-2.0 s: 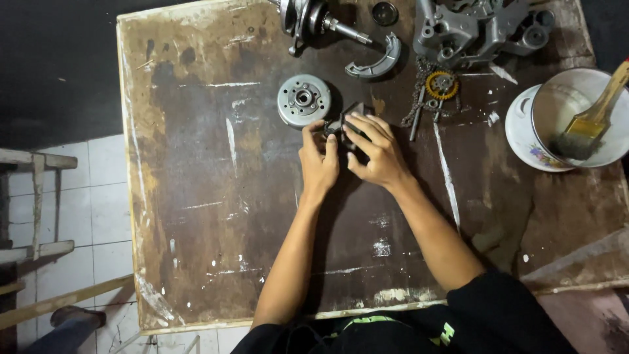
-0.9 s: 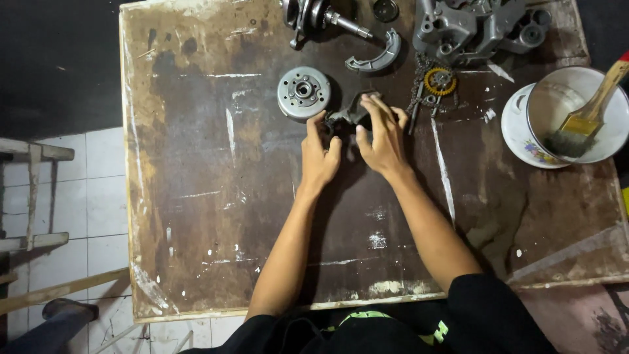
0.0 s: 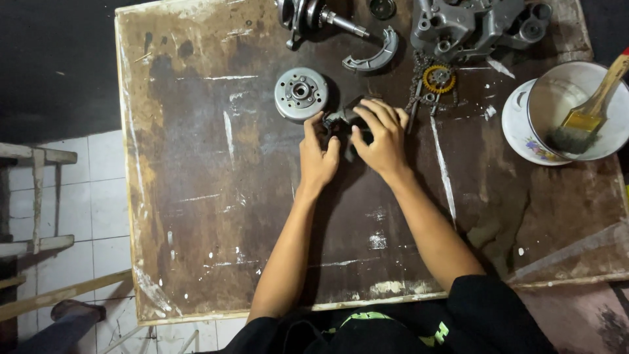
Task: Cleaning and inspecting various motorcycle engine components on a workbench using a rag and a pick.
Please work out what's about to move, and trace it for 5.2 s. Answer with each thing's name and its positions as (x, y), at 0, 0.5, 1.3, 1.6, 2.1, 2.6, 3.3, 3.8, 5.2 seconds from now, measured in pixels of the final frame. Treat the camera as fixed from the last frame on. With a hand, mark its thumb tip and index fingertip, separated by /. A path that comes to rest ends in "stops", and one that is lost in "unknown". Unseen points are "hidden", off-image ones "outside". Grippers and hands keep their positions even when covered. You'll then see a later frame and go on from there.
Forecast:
small grey metal lever part: (336, 119) (336, 120) (343, 114) (338, 114) (341, 114) (339, 112) (345, 109) (347, 107) (341, 107)
left hand: (333, 137)/(320, 113) (333, 138)/(321, 113) (328, 129)/(331, 101) (331, 130)/(326, 95) (338, 121)/(332, 97) (338, 119)/(331, 96) (336, 114)/(329, 94) stops
right hand: (356, 128)/(357, 109) (353, 139)/(351, 126) (362, 129)/(355, 102) (359, 139)/(348, 112) (354, 140)/(350, 112) (361, 137)/(350, 112) (364, 126)/(357, 97) (366, 120)/(358, 94) (362, 133)/(351, 106)

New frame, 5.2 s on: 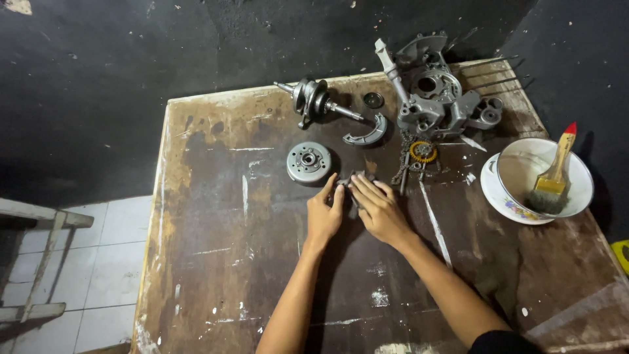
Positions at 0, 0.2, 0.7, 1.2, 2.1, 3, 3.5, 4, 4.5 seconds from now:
folded grey sandpaper piece: (357, 184) (356, 185) hidden hidden (355, 188) (369, 177) hidden hidden hidden
right hand: (363, 206)/(352, 184) (362, 204)/(352, 182) (365, 197)/(355, 179) (364, 195)/(359, 178) (362, 210)/(350, 186) (368, 190)/(365, 176) (365, 193)/(362, 178) (365, 192)/(361, 176) (362, 196)/(357, 178)

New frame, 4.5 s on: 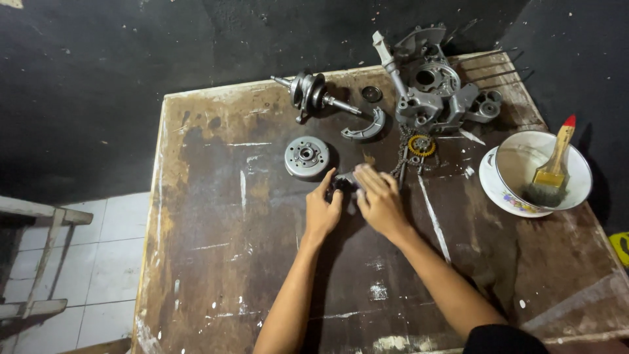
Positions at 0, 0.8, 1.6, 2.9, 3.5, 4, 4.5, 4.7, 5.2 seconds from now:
folded grey sandpaper piece: hidden (356, 182) (359, 182) (381, 170) hidden hidden (535, 142) (492, 131) (359, 190)
small grey metal lever part: (345, 180) (341, 180) (342, 180) (356, 178) (356, 182) (356, 185) (353, 186) (353, 190) (342, 191)
left hand: (338, 191)/(334, 168) (338, 191)/(333, 167) (338, 191)/(334, 168) (341, 193)/(335, 171) (341, 196)/(338, 174) (340, 198)/(337, 177) (341, 200)/(335, 178) stops
right hand: (361, 190)/(356, 172) (362, 200)/(350, 178) (361, 199)/(354, 176) (387, 172)/(387, 169) (514, 170)/(512, 160) (516, 185)/(503, 176) (530, 135)/(529, 132) (484, 130)/(481, 127) (355, 190)/(367, 169)

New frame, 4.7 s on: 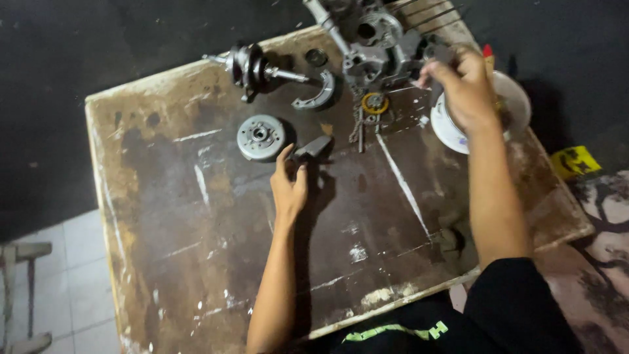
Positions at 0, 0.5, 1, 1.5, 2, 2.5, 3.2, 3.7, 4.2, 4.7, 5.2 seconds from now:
folded grey sandpaper piece: (439, 65) (318, 148) (319, 153) (325, 151) (319, 152) (318, 156) (327, 148) (327, 147) (326, 150) (325, 147) (322, 154)
small grey metal lever part: (312, 149) (301, 153) (304, 154) (309, 155) (307, 157) (308, 156) (311, 155) (310, 155) (311, 157) (310, 160) (306, 161)
left hand: (303, 166)/(291, 144) (298, 164)/(289, 145) (301, 165)/(294, 145) (302, 166)/(294, 144) (306, 168)/(296, 144) (308, 168)/(298, 148) (304, 166)/(296, 146) (303, 165)/(296, 144) (303, 167)/(302, 146) (304, 169)/(305, 151) (303, 167)/(305, 155)
right hand: (432, 65)/(429, 63) (314, 149)/(322, 125) (313, 154)/(318, 141) (318, 149)/(315, 139) (316, 152)/(319, 142) (316, 157)/(319, 148) (321, 151)/(318, 145) (320, 152)/(319, 148) stops

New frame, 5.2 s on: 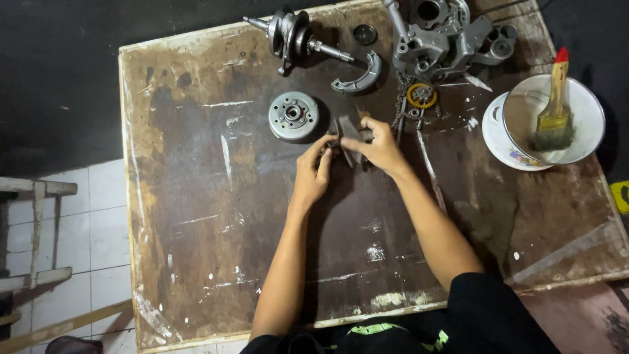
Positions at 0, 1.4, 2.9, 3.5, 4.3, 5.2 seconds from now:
left hand: (329, 151)/(333, 137) (327, 150)/(332, 137) (326, 149)/(324, 127) stops

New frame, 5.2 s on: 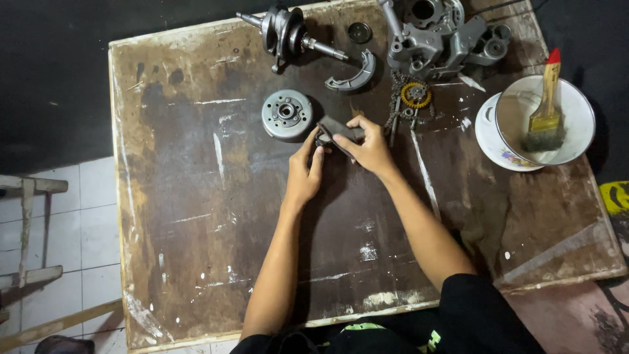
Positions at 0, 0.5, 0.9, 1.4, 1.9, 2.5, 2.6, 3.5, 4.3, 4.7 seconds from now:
folded grey sandpaper piece: (338, 133) (343, 136) (338, 130) (341, 136) (346, 126) (348, 128) (340, 139) (364, 109) (473, 123) (525, 130)
small grey metal lever part: (324, 139) (325, 139) (325, 138) (324, 140) (331, 138) (331, 138) (322, 141) (343, 134) stops
right hand: (336, 137)/(344, 132) (340, 138)/(345, 132) (337, 136)/(343, 134) (339, 139)/(344, 134) (341, 133)/(346, 135) (341, 135)/(346, 133) (337, 141)/(344, 134) (377, 110)/(381, 108) (508, 131)/(502, 129) (514, 124)/(516, 121)

